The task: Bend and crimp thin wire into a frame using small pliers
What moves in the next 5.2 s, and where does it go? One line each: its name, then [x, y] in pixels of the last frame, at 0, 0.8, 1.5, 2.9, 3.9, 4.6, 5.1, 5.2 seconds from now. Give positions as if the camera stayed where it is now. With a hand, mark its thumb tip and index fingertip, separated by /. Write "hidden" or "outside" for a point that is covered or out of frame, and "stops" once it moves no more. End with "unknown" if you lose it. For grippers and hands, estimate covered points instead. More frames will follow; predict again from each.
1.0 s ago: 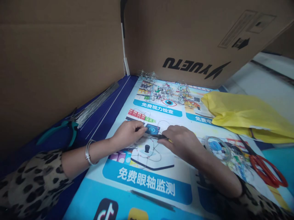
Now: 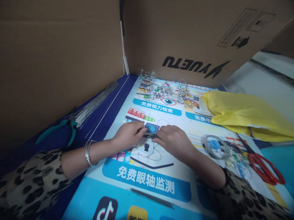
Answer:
small pliers with yellow-black handles: [155, 136] [156, 137] [165, 136] [160, 136] [169, 136] [165, 139] stops
left hand: [145, 129]/[140, 135] [145, 129]/[139, 134] [145, 129]/[140, 135] [146, 130]/[147, 133] [146, 129]/[147, 133] [146, 131]/[148, 134] stops
right hand: [153, 140]/[159, 139] [155, 140]/[160, 138] [162, 140]/[167, 137] [160, 140]/[166, 137] [168, 138]/[172, 138] [162, 140]/[168, 140] stops

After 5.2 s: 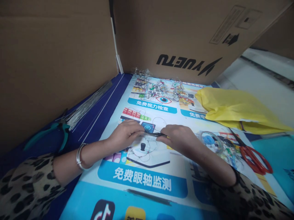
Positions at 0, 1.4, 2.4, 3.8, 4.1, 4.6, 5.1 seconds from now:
small pliers with yellow-black handles: [160, 135] [159, 133] [154, 136] stops

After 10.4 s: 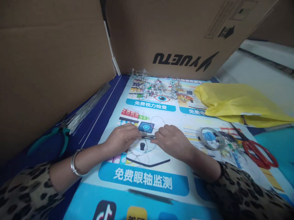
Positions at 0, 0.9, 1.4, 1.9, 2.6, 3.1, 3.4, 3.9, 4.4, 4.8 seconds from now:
left hand: [138, 136]/[144, 136] [140, 136]/[145, 136] [139, 136]/[142, 137] [137, 141]/[143, 141] [135, 149]/[142, 145] [134, 149]/[142, 144] [133, 148]/[141, 144] [133, 148]/[141, 144] stops

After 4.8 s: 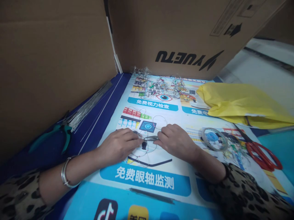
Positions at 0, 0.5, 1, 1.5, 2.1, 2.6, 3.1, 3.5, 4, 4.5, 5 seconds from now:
small pliers with yellow-black handles: [155, 138] [154, 138] [153, 139] [153, 139] [153, 137] [156, 135] [155, 135] [156, 136] [155, 136] [159, 131] [167, 124]
left hand: [136, 145]/[144, 142] [136, 145]/[144, 142] [135, 144]/[144, 141] [136, 144]/[144, 140] [135, 134]/[139, 134] [135, 131]/[137, 132] [133, 128]/[136, 128] [130, 128]/[133, 128] [132, 136]/[134, 133] [132, 134]/[132, 134] [134, 136]/[139, 126]
right hand: [155, 143]/[161, 139] [154, 143]/[160, 140] [154, 143]/[161, 140] [154, 143]/[161, 140] [154, 142]/[161, 140] [156, 139]/[162, 139] [155, 139]/[161, 138] [155, 139]/[161, 139] [155, 139]/[161, 138] [159, 135]/[165, 134] [166, 127]/[170, 125]

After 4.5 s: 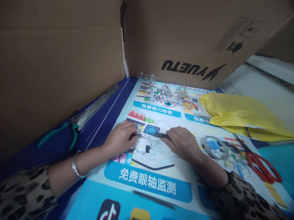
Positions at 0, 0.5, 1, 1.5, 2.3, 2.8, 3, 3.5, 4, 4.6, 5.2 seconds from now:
small pliers with yellow-black handles: [163, 136] [170, 130] [170, 129] [169, 129] [168, 126] [168, 125] [169, 124] [168, 124] stops
thin looped wire frame: [146, 137] [148, 136] [148, 135] [147, 133] [148, 132] [147, 132] [147, 131] [147, 132] [149, 127] stops
left hand: [137, 136]/[137, 136] [139, 139]/[144, 129] [140, 139]/[142, 129] [134, 126]/[136, 123] [131, 119]/[133, 119] [132, 120]/[134, 122] [131, 124]/[134, 125] [129, 124]/[133, 124] [139, 113]/[139, 115] [135, 110]/[135, 111] [134, 108]/[135, 109]
right hand: [163, 139]/[168, 139] [170, 132]/[174, 131] [169, 132]/[172, 131] [170, 132]/[172, 130] [168, 129]/[173, 129] [169, 129]/[173, 127] [169, 127]/[173, 125] [170, 127]/[173, 125] [169, 127]/[171, 127] stops

